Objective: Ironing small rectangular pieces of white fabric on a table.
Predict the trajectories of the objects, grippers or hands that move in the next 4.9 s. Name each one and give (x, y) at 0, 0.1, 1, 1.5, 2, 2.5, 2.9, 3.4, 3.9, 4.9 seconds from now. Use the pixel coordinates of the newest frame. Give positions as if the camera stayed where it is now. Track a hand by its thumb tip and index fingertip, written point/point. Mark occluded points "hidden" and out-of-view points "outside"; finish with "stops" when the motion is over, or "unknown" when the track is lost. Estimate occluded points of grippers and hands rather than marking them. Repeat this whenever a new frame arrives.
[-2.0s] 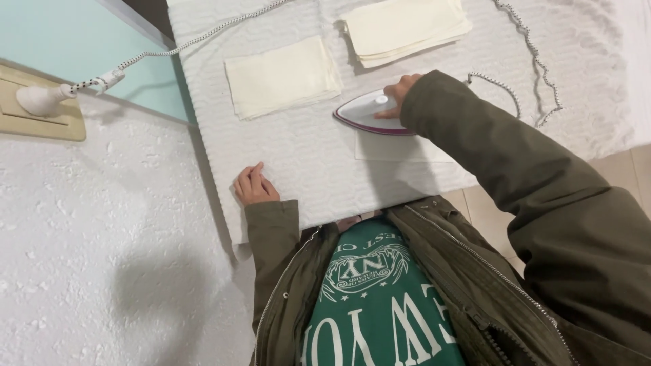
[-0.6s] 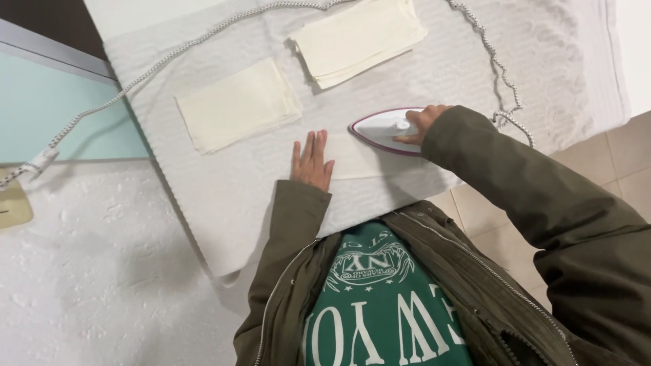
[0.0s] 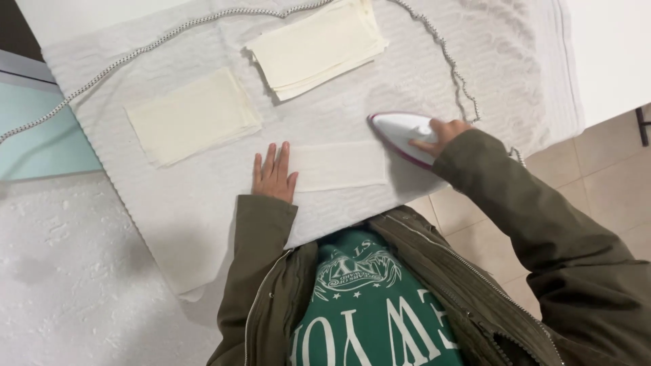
white and magenta iron: (413, 137) (421, 134) (381, 137) (373, 151) (348, 147) (325, 140) (319, 143) (317, 143) (362, 141) (456, 106)
white fabric rectangle: (334, 166) (334, 166) (334, 166) (334, 166) (334, 166) (334, 166) (334, 166) (334, 166) (334, 166) (342, 137)
left hand: (296, 174)/(286, 146) (295, 175)/(283, 145) (314, 160)/(298, 128) (314, 162)/(297, 129) (301, 161)/(286, 131) (281, 160)/(278, 135) (282, 161)/(278, 136) (281, 161)/(277, 138) (282, 160)/(279, 136) (299, 137)/(294, 129)
right hand: (413, 144)/(434, 138) (420, 142)/(444, 135) (388, 138)/(398, 141) (378, 154)/(392, 152) (354, 154)/(366, 152) (328, 148)/(341, 144) (322, 148)/(338, 145) (319, 149)/(335, 144) (365, 146)/(378, 148) (390, 119)/(393, 112)

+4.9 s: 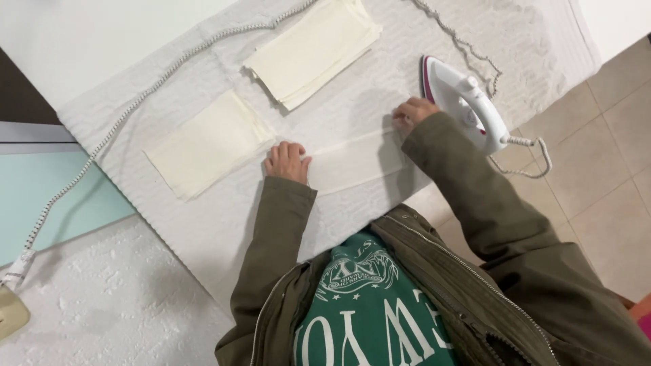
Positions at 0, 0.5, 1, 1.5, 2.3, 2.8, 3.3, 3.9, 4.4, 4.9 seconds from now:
white and magenta iron: (465, 104) (465, 104) (456, 103) (447, 103) (468, 121) (461, 119) (445, 125) (396, 139) (337, 150) (318, 166)
white fabric rectangle: (352, 161) (331, 154) (235, 75) stops
white fabric rectangle: (209, 143) (209, 143) (209, 143) (209, 143) (167, 164) (193, 152) (321, 129) (347, 153) (369, 148) (369, 148)
creased white fabric piece: hidden hidden hidden hidden hidden (183, 181) (197, 176) (197, 176) (201, 144) (192, 147)
left hand: (309, 160)/(303, 153) (303, 152)/(295, 142) (221, 89)/(215, 78) (246, 128)/(227, 123) (215, 144)/(216, 146) (233, 128)/(227, 120) (304, 154)/(303, 126) (328, 184)/(312, 152) (251, 136)/(226, 126) (238, 147)/(195, 140)
right hand: (397, 125)/(398, 118) (391, 115)/(391, 110) outside (453, 113)/(476, 81) (478, 121)/(497, 112) (472, 118)/(490, 106) (455, 121)/(473, 109) (409, 135)/(428, 128) (355, 145)/(371, 135) (330, 169)/(345, 158)

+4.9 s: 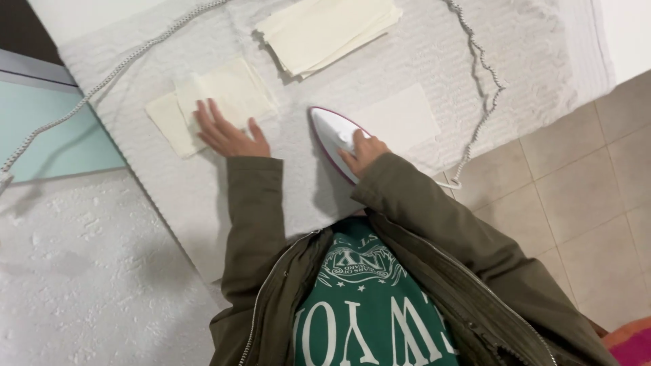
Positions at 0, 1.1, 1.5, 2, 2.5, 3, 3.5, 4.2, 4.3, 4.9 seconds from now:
white and magenta iron: (341, 142) (545, 75) (545, 75) (545, 75) (545, 75) (545, 75) (545, 75) (545, 75) (545, 75) (487, 100)
white fabric rectangle: (391, 124) (391, 124) (391, 124) (389, 144) (376, 148) (383, 152) (392, 150) (381, 157) stops
creased white fabric piece: (223, 98) (238, 118) stops
left hand: (247, 119)/(204, 102) (337, 138)/(330, 135) (335, 137)/(329, 133) (336, 140)/(330, 137) (321, 137)/(318, 133) (320, 145)/(324, 140) (312, 149)/(324, 135) (417, 145)/(405, 107) stops
right hand: (341, 152)/(356, 144) (443, 90)/(447, 77) (421, 101)/(424, 89) (423, 99)/(429, 85) (411, 111)/(409, 106) (423, 109)/(420, 105) (428, 111)/(422, 107) (437, 107)/(421, 102) (469, 83)/(459, 74) (484, 108)/(499, 79)

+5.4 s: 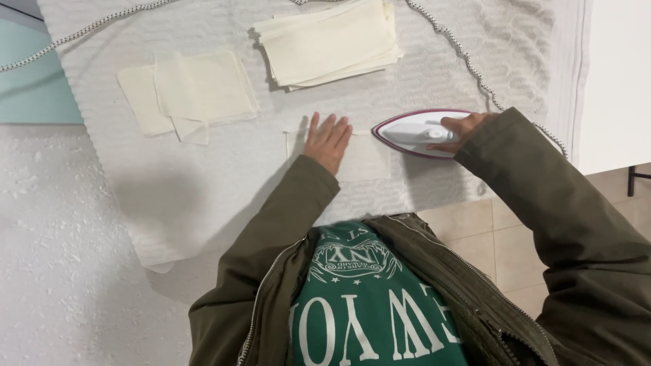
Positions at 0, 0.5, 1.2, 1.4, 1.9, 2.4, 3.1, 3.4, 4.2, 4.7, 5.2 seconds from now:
white and magenta iron: (427, 133) (404, 129) (388, 124) (379, 122) (348, 123) (322, 125) (327, 130) (362, 134) (403, 132) (359, 130) (325, 130)
left hand: (342, 145)/(349, 126) (300, 144)/(313, 128) (284, 133)/(289, 126) (282, 135)/(290, 125) (277, 142)/(287, 127) (256, 139)/(259, 126) (269, 135)/(270, 126) (285, 131)/(282, 125) (292, 129)/(284, 125) (264, 147)/(266, 140) (264, 151)/(267, 145)
right hand: (429, 150)/(441, 127) (413, 142)/(419, 122) (386, 143)/(398, 115) (378, 140)/(391, 115) (350, 141)/(363, 113) (328, 139)/(340, 116) (332, 145)/(343, 121) (367, 145)/(378, 127) (401, 140)/(412, 127) (356, 141)/(369, 122) (326, 139)/(339, 119)

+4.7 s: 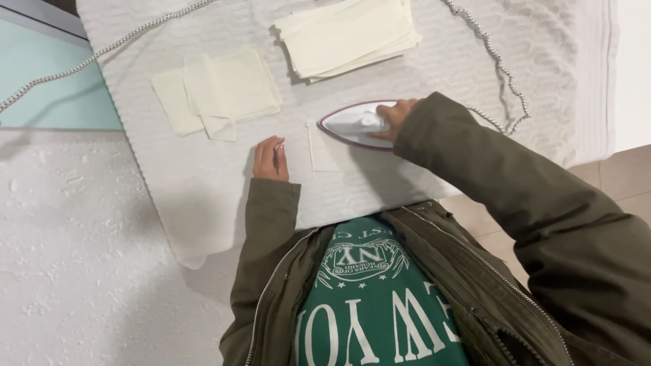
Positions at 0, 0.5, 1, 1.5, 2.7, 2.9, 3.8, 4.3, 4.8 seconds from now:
white and magenta iron: (367, 125) (331, 127) (338, 133) (429, 124) (502, 117) stops
white fabric rectangle: (354, 154) (354, 154) (354, 154) (354, 154) (404, 133) (402, 127) (346, 157) (358, 158) (360, 159)
left hand: (279, 147)/(281, 139) (280, 151)/(282, 144) (281, 150)/(283, 143) (348, 119)/(354, 109) (383, 121)/(384, 101) (365, 143)/(362, 115) (304, 137)/(301, 128) (305, 134)/(307, 131) (297, 141)/(308, 134)
right hand: (370, 136)/(383, 116) (340, 135)/(353, 114) (349, 143)/(360, 124) (423, 132)/(445, 121) (412, 142)/(414, 128) (429, 118)/(428, 110) (384, 152)/(388, 139) (401, 148)/(402, 142) (405, 152)/(401, 146)

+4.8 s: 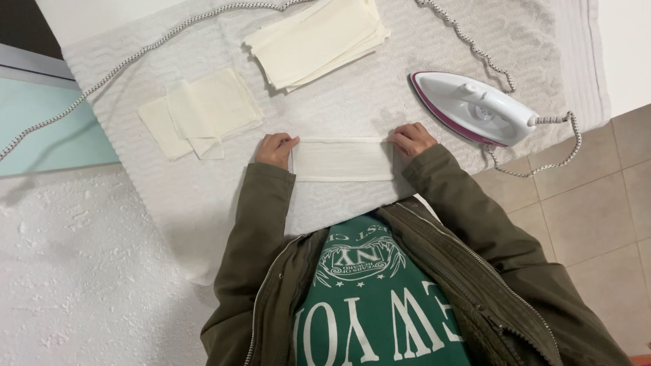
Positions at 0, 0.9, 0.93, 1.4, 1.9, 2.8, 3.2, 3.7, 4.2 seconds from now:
white and magenta iron: (474, 109) (474, 109) (474, 109) (431, 134) (404, 145) (368, 137) (363, 134) (347, 133) (319, 132)
white fabric rectangle: (343, 160) (324, 159) stops
left hand: (287, 148)/(297, 139) (376, 171)/(374, 137) (376, 170)/(373, 136) (373, 167)/(372, 135) (362, 166)/(354, 132) (297, 141)/(304, 135) (289, 140)/(293, 135) (286, 146)/(293, 136) (272, 151)/(281, 134)
right hand: (397, 145)/(391, 140) (413, 136)/(409, 126) (420, 128)/(421, 114) (430, 140)/(451, 125) (410, 153)/(438, 140) (378, 148)/(401, 129) (373, 146)/(394, 127) (356, 145)/(378, 125) (333, 143)/(354, 124)

